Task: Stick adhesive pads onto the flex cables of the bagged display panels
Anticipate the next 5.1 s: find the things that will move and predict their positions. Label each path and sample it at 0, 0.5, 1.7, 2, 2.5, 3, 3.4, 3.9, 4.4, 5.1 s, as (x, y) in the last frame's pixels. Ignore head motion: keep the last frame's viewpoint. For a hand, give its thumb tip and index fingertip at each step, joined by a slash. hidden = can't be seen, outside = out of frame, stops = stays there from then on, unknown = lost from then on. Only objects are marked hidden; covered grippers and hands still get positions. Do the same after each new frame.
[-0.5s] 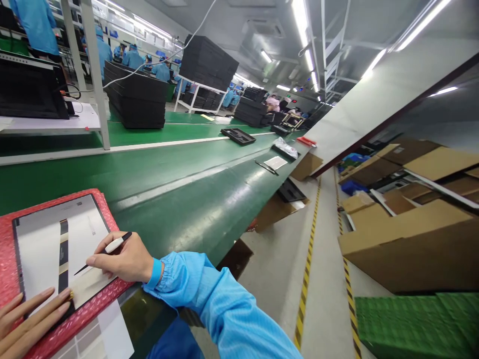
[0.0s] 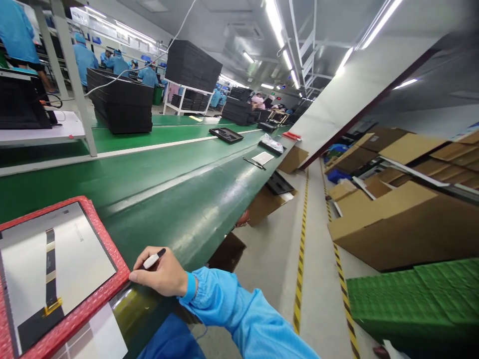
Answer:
black tweezers with white label: (150, 262) (158, 264) (167, 256) (163, 261) (149, 270) (148, 272) (149, 276) (150, 278) (155, 279) (101, 255)
small grey adhesive pad: hidden hidden hidden hidden hidden hidden hidden hidden (117, 307) (52, 299)
right hand: (123, 281)/(135, 272) (143, 273)/(149, 271) (152, 265)/(156, 266) (147, 272)/(149, 273) (134, 281)/(135, 280) (134, 282)/(135, 282) (134, 287)/(133, 286) (135, 287)/(135, 287) (138, 290)/(139, 291) (78, 271)/(92, 263)

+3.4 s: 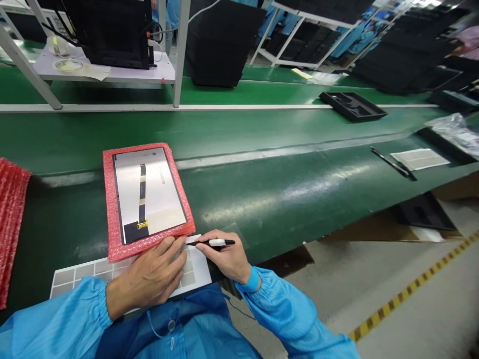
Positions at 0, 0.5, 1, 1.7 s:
black tweezers with white label: (213, 242) (213, 245) (220, 249) (180, 206)
small grey adhesive pad: hidden hidden (183, 252) (144, 224)
left hand: (180, 268)/(185, 256) (181, 268)/(187, 259) (178, 267)/(192, 255) (130, 248)/(139, 234)
right hand: (198, 244)/(197, 243) (198, 244)/(198, 244) (202, 250)/(203, 251) (163, 212)/(172, 209)

